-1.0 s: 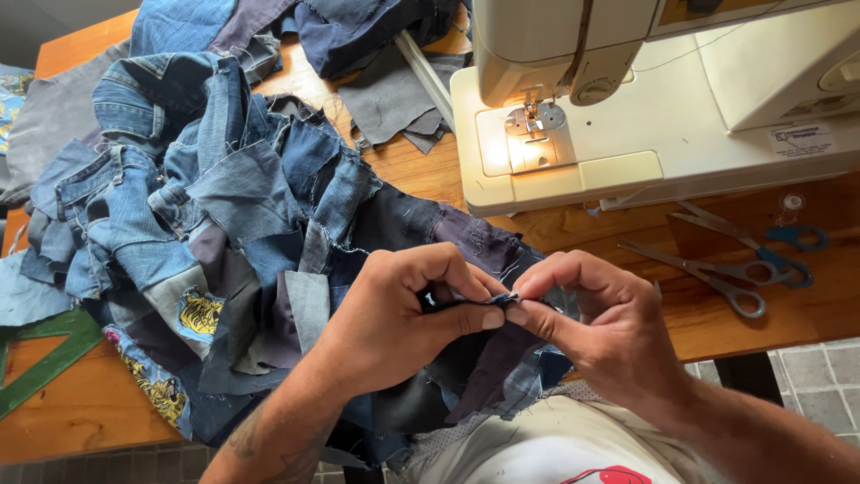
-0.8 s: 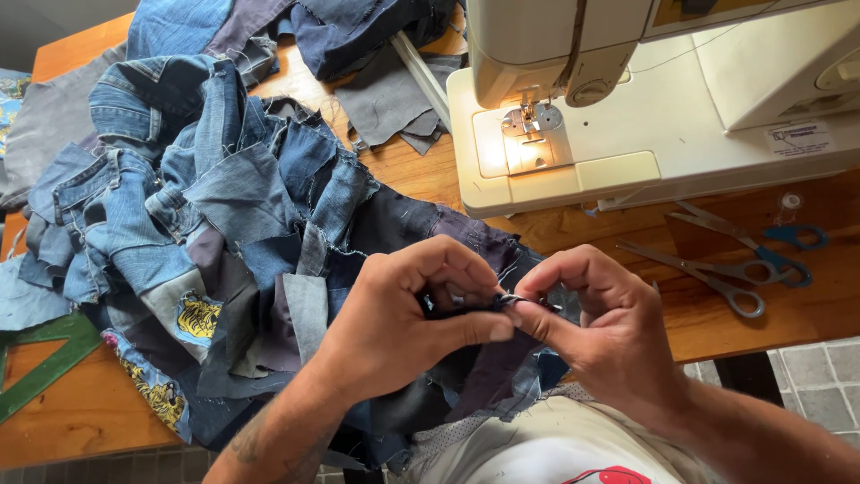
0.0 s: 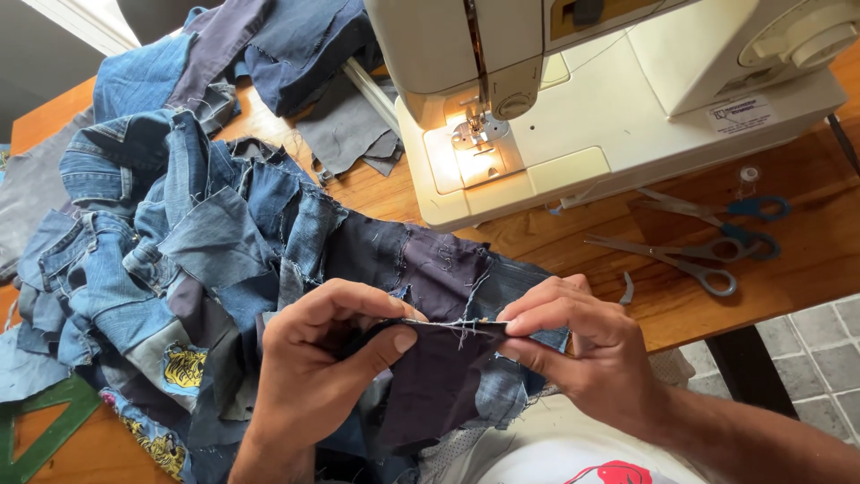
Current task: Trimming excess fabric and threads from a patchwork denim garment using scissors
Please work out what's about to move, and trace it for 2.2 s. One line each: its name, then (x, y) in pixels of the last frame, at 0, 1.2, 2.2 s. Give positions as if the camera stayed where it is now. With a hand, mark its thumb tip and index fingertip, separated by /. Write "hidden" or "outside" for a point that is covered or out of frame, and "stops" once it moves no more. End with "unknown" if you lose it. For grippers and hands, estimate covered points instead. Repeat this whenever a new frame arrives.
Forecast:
patchwork denim garment: (262, 309) (234, 319) (232, 289)
left hand: (411, 337)/(400, 316) (373, 300)/(387, 300) (452, 176)/(436, 179)
right hand: (502, 351)/(512, 335) (500, 328)/(498, 320) (490, 256)/(477, 225)

